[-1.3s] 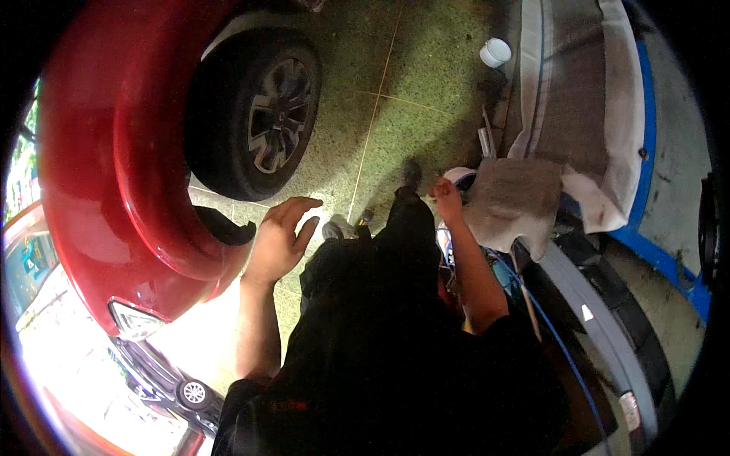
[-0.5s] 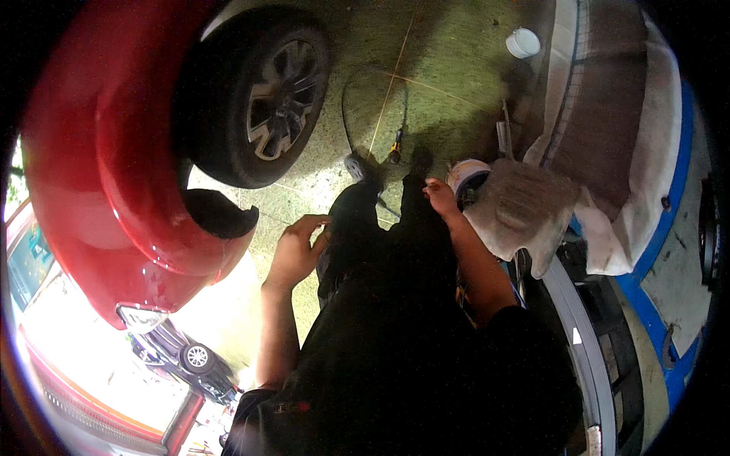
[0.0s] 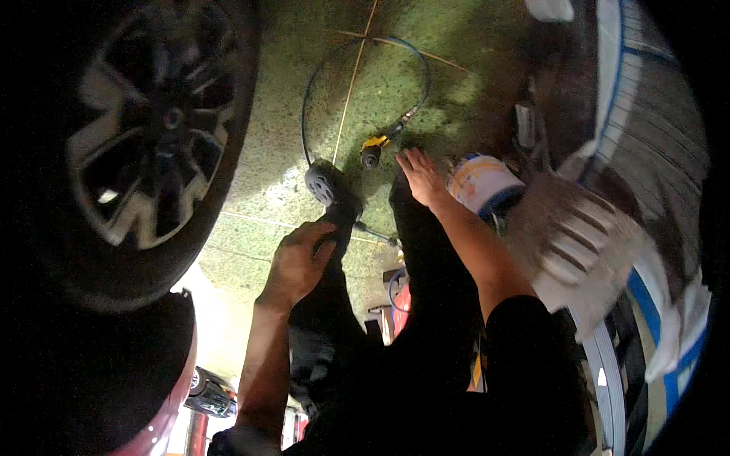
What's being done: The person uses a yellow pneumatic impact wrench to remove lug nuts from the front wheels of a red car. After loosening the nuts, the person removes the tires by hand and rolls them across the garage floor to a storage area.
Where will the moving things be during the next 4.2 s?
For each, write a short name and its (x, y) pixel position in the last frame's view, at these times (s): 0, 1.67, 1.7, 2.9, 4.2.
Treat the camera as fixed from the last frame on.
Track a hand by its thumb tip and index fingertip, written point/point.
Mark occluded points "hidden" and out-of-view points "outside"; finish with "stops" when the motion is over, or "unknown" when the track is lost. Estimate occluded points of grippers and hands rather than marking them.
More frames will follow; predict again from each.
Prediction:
yellow pneumatic impact wrench: (374, 148) (297, 82) (293, 85) (259, 111) (283, 104)
blue air hose: (354, 41) (317, 157) (316, 159) (287, 171) (293, 180)
chrome wrench socket: hidden (167, 155) (167, 155) (167, 155) (198, 136)
left hand: (326, 243)/(328, 227) (231, 108)/(263, 78) (227, 112)/(258, 80) (195, 152)/(206, 124) (170, 147)/(176, 133)
right hand: (413, 175)/(399, 154) (318, 139)/(306, 137) (316, 141)/(299, 138) (245, 159)/(238, 141) (270, 163)/(266, 145)

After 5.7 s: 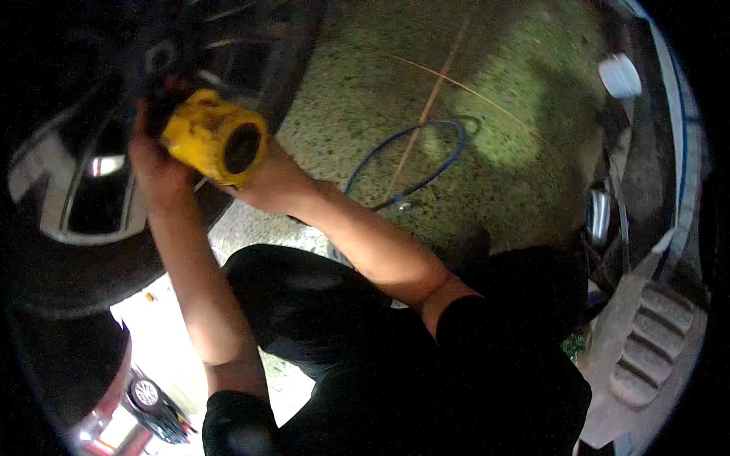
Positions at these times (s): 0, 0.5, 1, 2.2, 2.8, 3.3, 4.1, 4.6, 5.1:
yellow pneumatic impact wrench: (212, 137) (230, 119) (283, 103) (230, 105) (239, 114) (283, 69) (262, 46) (260, 45) (279, 48)
blue air hose: (416, 128) (442, 126) (483, 126) (424, 111) (463, 115) (488, 129) (457, 110) (450, 108) (453, 136)
chrome wrench socket: hidden hidden (193, 108) (170, 85) (176, 81) (182, 77) hidden hidden (187, 46)
handful of lug nuts: hidden hidden hidden hidden hidden (196, 96) hidden hidden (202, 61)
left hand: (146, 104)/(164, 79) (130, 106)/(144, 93) (160, 98)/(171, 93) (153, 86)/(173, 67) (160, 71)/(176, 65) (169, 74)/(178, 70) (181, 32)/(212, 20) (185, 17)/(208, 7) (164, 39)/(179, 28)
right hand: (209, 181)/(199, 140) (239, 155)/(234, 121) (307, 139)/(303, 103) (245, 137)/(235, 116) (250, 140)/(241, 121) (278, 127)/(283, 73) (251, 91)/(265, 50) (242, 89)/(249, 45) (260, 104)/(267, 65)

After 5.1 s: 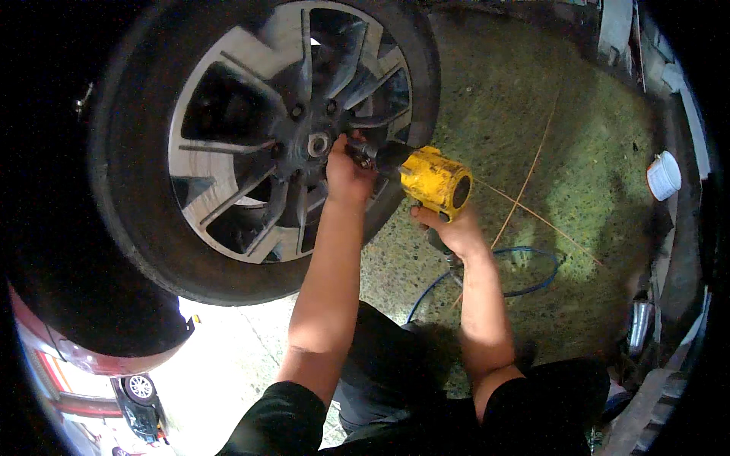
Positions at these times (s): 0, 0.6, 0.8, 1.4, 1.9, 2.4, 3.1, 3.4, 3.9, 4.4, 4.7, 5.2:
yellow pneumatic impact wrench: (429, 179) (411, 155) (406, 145) (399, 149) (410, 154) (435, 165) (375, 157) (356, 157) (374, 160) (433, 174) (490, 204) (548, 221)
blue air hose: (519, 250) (512, 270) (510, 262) (415, 287) (419, 306) (427, 305) (398, 313) (370, 293) (379, 293) (403, 286) (409, 281) (429, 260)
chrome wrench socket: (360, 149) (338, 122) (334, 117) (329, 117) (325, 117) (351, 137) (295, 126) (281, 130) (291, 131) hidden hidden hidden
handful of lug nuts: (365, 163) (362, 168) (360, 168) (357, 153) (364, 155) (358, 153) (325, 170) (318, 170) (315, 163) (328, 163) (393, 235) (454, 307)
left hand: (338, 133)/(352, 130) (347, 142)/(358, 147) (341, 139)/(354, 142) (332, 118)/(354, 111) (329, 113)/(356, 110) (323, 124)/(340, 119) (302, 141)/(323, 135) (291, 140)/(316, 139) (282, 143)/(312, 139) (306, 148)/(318, 144) (415, 192)/(410, 191) (457, 310)/(452, 304)
right hand: (413, 212)/(419, 187) (393, 190)/(402, 165) (387, 180)/(390, 160) (377, 179)/(381, 165) (382, 185)/(388, 174) (412, 206)/(412, 176) (354, 199)/(356, 177) (333, 193)/(335, 181) (349, 199)/(354, 184) (408, 217)/(410, 197) (452, 217)/(455, 183) (509, 218)/(505, 175)

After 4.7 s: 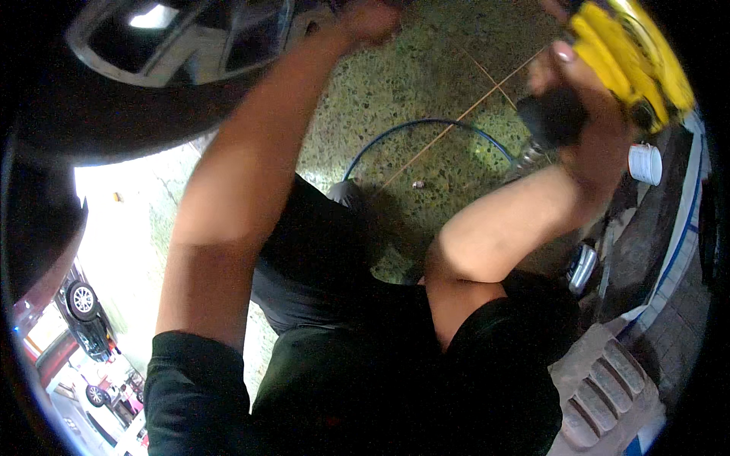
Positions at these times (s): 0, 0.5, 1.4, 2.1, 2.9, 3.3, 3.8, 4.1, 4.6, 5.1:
yellow pneumatic impact wrench: (616, 74) (658, 145) (634, 70) hidden hidden hidden hidden hidden hidden hidden
blue air hose: (424, 121) (461, 97) (450, 41) hidden hidden hidden hidden hidden hidden hidden
handful of lug nuts: (369, 61) (409, 174) hidden hidden hidden hidden hidden hidden hidden hidden
left hand: (413, 19)/(401, 18) (413, 179)/(407, 170) (428, 199)/(425, 175) unknown
right hand: (558, 51)/(553, 15) (614, 104)/(608, 55) (574, 44)/(563, 24) unknown

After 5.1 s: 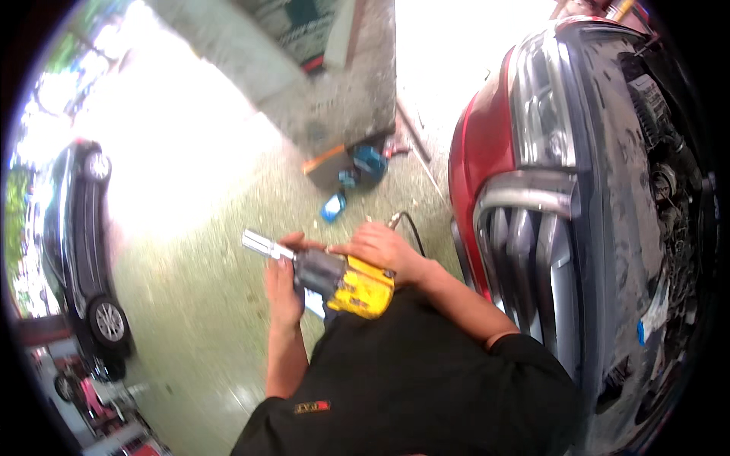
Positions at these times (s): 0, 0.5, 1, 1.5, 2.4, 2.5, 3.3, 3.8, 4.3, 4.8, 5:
yellow pneumatic impact wrench: (348, 283) outside (479, 5) (489, 30) (513, 59) (511, 64) (508, 84) stops
blue air hose: (414, 230) hidden hidden hidden (513, 60) (510, 63) (502, 86) (495, 87) stops
chrome wrench socket: (262, 244) outside outside (485, 26) (524, 67) (522, 72) (520, 97) (523, 94) stops
left hand: (280, 257)/(298, 236) outside outside outside (529, 39)/(527, 41) (528, 45)/(526, 48) (520, 91)/(516, 92) stops
right hand: (357, 267)/(336, 249) outside (468, 5)/(472, 8) (485, 30)/(489, 34) (510, 56)/(512, 60) (509, 60)/(510, 64) (504, 83)/(507, 87) stops

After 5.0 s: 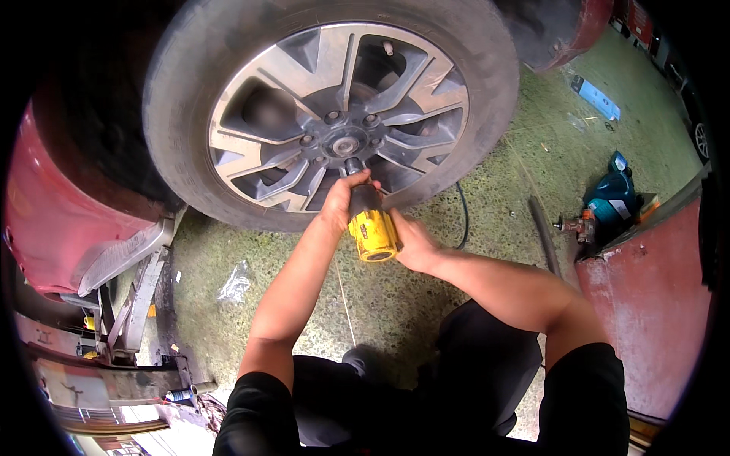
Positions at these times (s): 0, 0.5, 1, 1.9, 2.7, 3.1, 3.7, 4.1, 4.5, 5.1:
yellow pneumatic impact wrench: (371, 227) (411, 236) (417, 236) (423, 273) (419, 330) (414, 339) (422, 320) (430, 314) (433, 302) (433, 303)
blue air hose: (465, 214) (501, 216) (508, 206) (506, 225) (492, 233) (484, 235) (500, 223) (494, 225) stops
chrome wrench socket: (354, 168) (365, 179) (377, 191) (375, 253) (396, 297) (389, 311) (371, 292) (369, 289) (366, 286) (363, 281)
left hand: (366, 172)/(371, 177) (360, 165)/(371, 173) (370, 173)/(379, 186) (342, 207)/(349, 214) (378, 316)/(372, 320) (394, 303)/(395, 318) (375, 287)/(376, 295) (316, 275)/(312, 273) (318, 217)/(314, 211) (369, 283)/(365, 273)
right hand: (384, 242)/(389, 221) (408, 258)/(408, 235) (426, 251)/(424, 233) (427, 290)/(419, 273) (432, 328)/(425, 318) (428, 334)/(419, 325) (439, 320)/(429, 309) (445, 312)/(437, 303) (448, 298)/(442, 290) (447, 302)/(441, 291)

